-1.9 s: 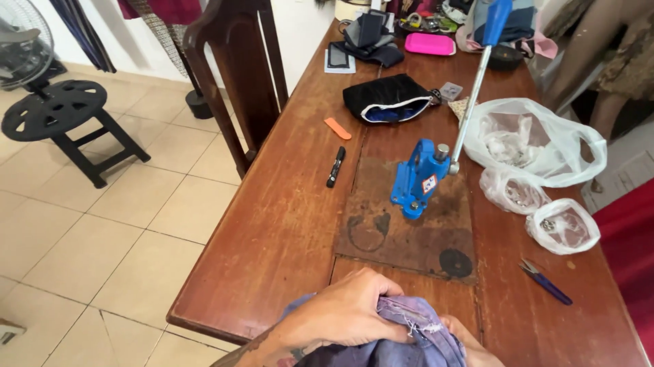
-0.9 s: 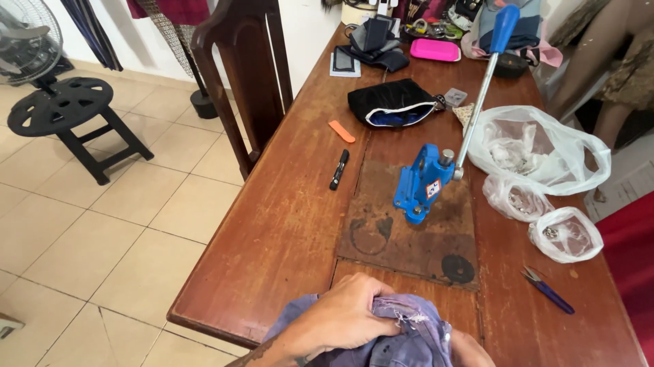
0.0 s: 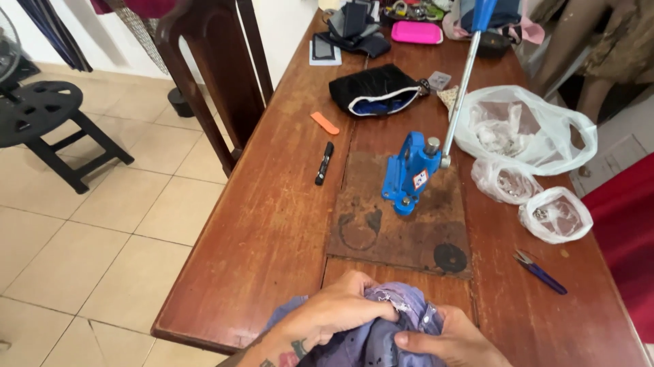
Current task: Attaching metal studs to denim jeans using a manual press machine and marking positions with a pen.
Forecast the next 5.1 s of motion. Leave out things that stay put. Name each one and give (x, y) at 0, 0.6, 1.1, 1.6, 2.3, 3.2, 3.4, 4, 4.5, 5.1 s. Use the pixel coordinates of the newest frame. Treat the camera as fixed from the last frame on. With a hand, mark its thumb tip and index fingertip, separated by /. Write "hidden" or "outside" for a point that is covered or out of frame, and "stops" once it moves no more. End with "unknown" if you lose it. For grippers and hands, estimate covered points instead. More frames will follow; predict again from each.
purple denim jeans: (376, 336) (384, 343) (383, 347) (383, 350) (384, 347) (387, 342) (387, 333) (389, 271) (389, 269) (397, 264)
left hand: (394, 315)/(378, 317) (397, 334)/(387, 309) (391, 337)/(384, 311) (397, 341)/(380, 304) (393, 318)/(391, 309) (396, 314)/(391, 304) (396, 318)/(400, 303) (411, 210)/(406, 210) (404, 207)/(401, 211) (413, 187)/(402, 204)
right hand: (397, 337)/(397, 330) (402, 328)/(387, 324) (402, 338)/(394, 333) (402, 339)/(405, 343) (405, 328)/(399, 325) (406, 320)/(393, 319) (412, 321)/(400, 305) (416, 213)/(410, 217) (410, 215)/(406, 221) (413, 206)/(414, 214)

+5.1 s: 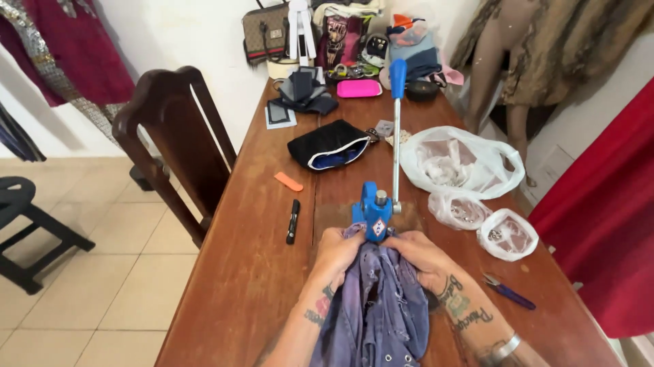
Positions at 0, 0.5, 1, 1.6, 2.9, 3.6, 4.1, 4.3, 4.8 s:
purple denim jeans: (374, 306) (378, 297) (378, 296) (378, 294) (382, 287) (378, 283) (389, 283) (386, 286) (389, 281)
left hand: (374, 227)/(368, 245) (373, 229)/(364, 246) (369, 232)/(360, 247) (362, 231)/(365, 230) (376, 252)/(371, 243) stops
right hand: (379, 245)/(381, 252) (378, 242)/(388, 248) (378, 243)/(381, 251) (377, 241)/(375, 247) (390, 248)/(397, 228) (385, 259)/(383, 249) (477, 218)/(477, 210) (479, 221)/(488, 219) (467, 211)/(465, 210)

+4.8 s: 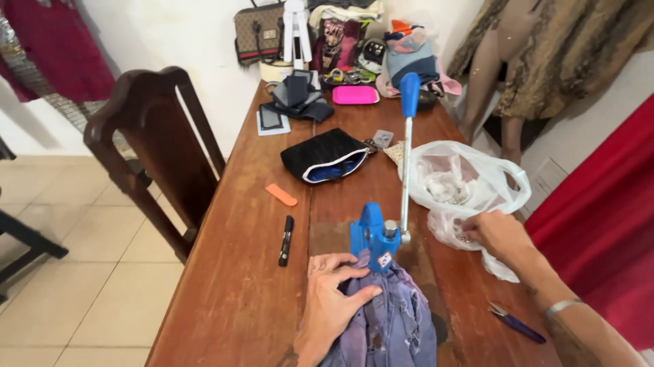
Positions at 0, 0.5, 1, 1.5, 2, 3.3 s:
purple denim jeans: (390, 318) (384, 324) (377, 336) (379, 340) (380, 334) (386, 327)
small metal stud: hidden (399, 265) (386, 267) (383, 267) (380, 266) hidden
right hand: (469, 235)/(466, 232) (405, 267)/(402, 266) (393, 266)/(394, 272) (389, 268)/(388, 272) (383, 265)/(388, 268) (435, 63)/(416, 85)

